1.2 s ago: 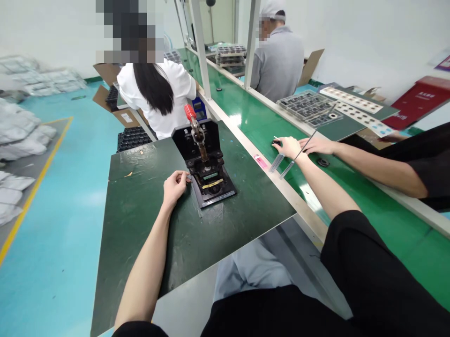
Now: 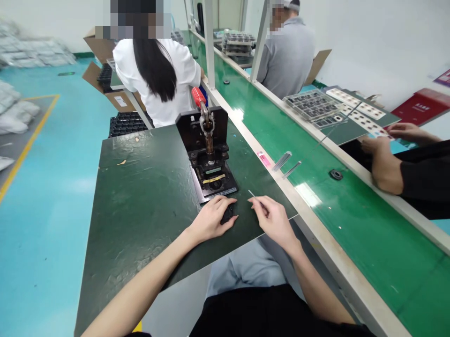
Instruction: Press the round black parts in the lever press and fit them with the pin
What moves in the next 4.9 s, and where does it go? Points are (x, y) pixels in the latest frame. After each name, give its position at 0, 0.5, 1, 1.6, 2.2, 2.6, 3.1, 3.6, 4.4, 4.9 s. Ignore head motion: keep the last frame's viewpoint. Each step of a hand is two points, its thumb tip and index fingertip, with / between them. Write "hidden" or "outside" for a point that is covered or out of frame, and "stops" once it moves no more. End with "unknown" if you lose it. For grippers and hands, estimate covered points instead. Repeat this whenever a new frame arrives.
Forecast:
thin metal pin: (258, 201) (288, 195) (301, 201) (288, 144) (265, 174) (243, 171) (239, 173) (235, 175) stops
right hand: (220, 201)/(215, 203) (246, 195)/(238, 190) (250, 196)/(241, 194) (245, 131)/(240, 125) (221, 159)/(216, 156) (202, 175)/(197, 176) (195, 178)/(191, 179) (191, 179)/(187, 182) stops

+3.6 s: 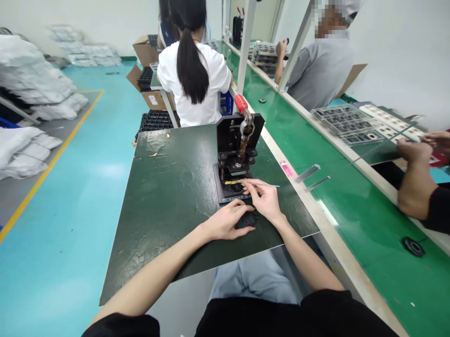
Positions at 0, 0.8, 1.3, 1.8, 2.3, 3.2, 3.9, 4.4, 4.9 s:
thin metal pin: (259, 184) (260, 183) (259, 182) (258, 183) (266, 180) (276, 202) (265, 203) (259, 207) (261, 201)
left hand: (219, 231)/(221, 212) (221, 230)/(221, 210) (210, 223)/(219, 211) (221, 225)/(217, 212) (226, 228)/(218, 209) (223, 226)/(218, 209) (222, 225)/(216, 206) (216, 222)/(214, 208) (215, 222)/(208, 205)
right hand: (213, 183)/(207, 184) (208, 181)/(204, 183) (208, 182)/(205, 183) (208, 181)/(204, 183) (215, 179)/(210, 182) (226, 207)/(226, 212) (223, 208)/(221, 214) (218, 208)/(218, 216) (217, 206)/(218, 214)

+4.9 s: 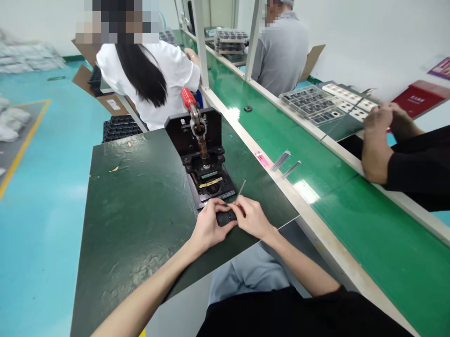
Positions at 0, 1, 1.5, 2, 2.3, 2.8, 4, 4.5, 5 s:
thin metal pin: (240, 192) (250, 192) (250, 193) (251, 193) (250, 193) (240, 189) (280, 178) (265, 193) (270, 143)
round black part: (226, 217) (230, 212) (229, 212) (230, 212) (229, 211) (229, 212) (229, 210) (207, 185) (210, 181)
left hand: (201, 221)/(191, 206) (208, 223)/(199, 208) (209, 223)/(199, 208) (208, 223)/(199, 208) (209, 223)/(199, 208) (209, 223)/(199, 209) (209, 222)/(199, 209) (185, 192)/(174, 182) (185, 196)/(170, 182)
right hand: (198, 205)/(202, 213) (226, 196)/(218, 190) (226, 198)/(217, 192) (227, 198)/(218, 192) (226, 198)/(218, 192) (209, 200)/(206, 200) (233, 188)/(232, 191) (230, 191)/(221, 187) (220, 122)/(205, 117)

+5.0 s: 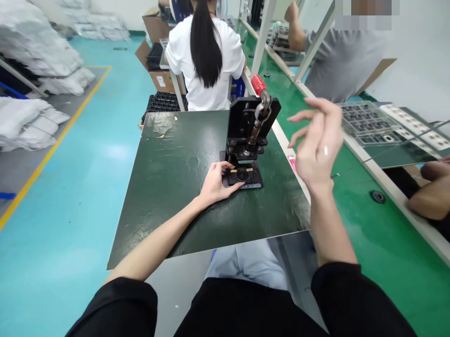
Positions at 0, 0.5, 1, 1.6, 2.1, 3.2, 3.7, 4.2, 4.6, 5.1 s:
red-handled press lever: (259, 85) (267, 113) (276, 146) (264, 87) (259, 89) stops
thin metal pin: (326, 150) (308, 166) (290, 183) (284, 56) hidden hidden (346, 195) (380, 219) (295, 242) (321, 201)
round black part: (240, 175) (242, 177) (244, 177) (243, 178) (242, 176) (444, 195) (392, 183) stops
round black part: (298, 121) (298, 121) (298, 121) (298, 121) (298, 121) (298, 121) (393, 177) hidden (294, 221) (253, 210)
left hand: (208, 183)/(198, 167) (206, 185)/(191, 164) (205, 184)/(188, 164) (205, 185)/(189, 165) (206, 186)/(190, 165) (200, 182)/(186, 165) (200, 183)/(187, 166) (208, 191)/(206, 188) (228, 213)/(233, 202) (218, 205)/(222, 198)

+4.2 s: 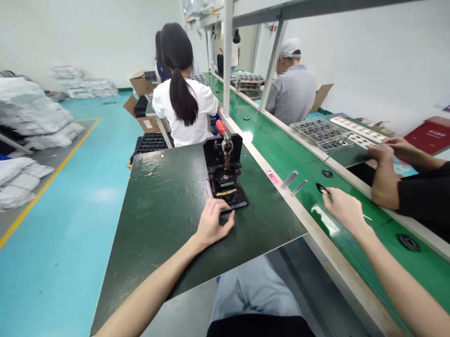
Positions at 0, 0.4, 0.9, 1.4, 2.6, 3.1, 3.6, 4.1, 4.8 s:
thin metal pin: (354, 210) (285, 248) (289, 203) (242, 186) (242, 189) (259, 202) (257, 200) (255, 201) (239, 198)
round black part: (322, 189) (264, 226) (233, 223) (227, 217) (229, 218) (228, 217) (227, 217) stops
left hand: (198, 213)/(196, 211) (220, 232)/(223, 220) (212, 226)/(214, 217) (217, 234)/(216, 221) (217, 235)/(206, 216) (216, 233)/(208, 215) (217, 233)/(210, 215) (216, 232)/(209, 215) (213, 230)/(209, 213)
right hand: (292, 194)/(289, 194) (238, 235)/(234, 237) (272, 200)/(252, 191) (215, 189)/(209, 198) (202, 193)/(200, 196) (215, 215)/(218, 220) (214, 214)/(217, 218) (213, 214)/(216, 219) (208, 215)/(211, 220)

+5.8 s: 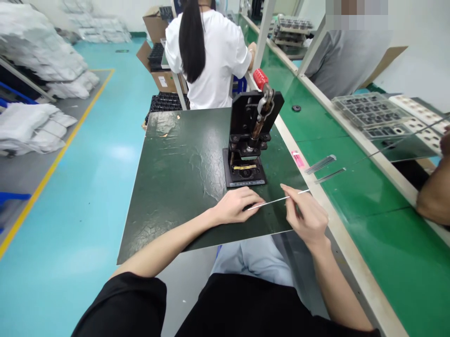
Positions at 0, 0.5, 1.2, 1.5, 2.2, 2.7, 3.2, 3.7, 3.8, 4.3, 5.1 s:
thin metal pin: (279, 199) (288, 207) (311, 198) (279, 190) (284, 189) (283, 193) (286, 192) (285, 192) (285, 193) (281, 193) (265, 165)
left hand: (230, 207)/(233, 205) (234, 218)/(237, 218) (226, 207)/(225, 195) (222, 210)/(216, 189) (223, 212)/(225, 190) (225, 210)/(223, 190) (225, 210)/(223, 190) (225, 209)/(223, 190) (225, 209)/(224, 190) (225, 209)/(224, 190) (226, 210)/(223, 194)
right hand: (257, 198)/(247, 185) (261, 207)/(253, 192) (260, 195)/(250, 198) (234, 190)/(227, 191) (240, 189)/(233, 193) (244, 191)/(238, 196) (242, 191)/(235, 195) (241, 191)/(235, 196) (241, 191)/(235, 196) (239, 192)/(233, 198) (222, 164)/(215, 168)

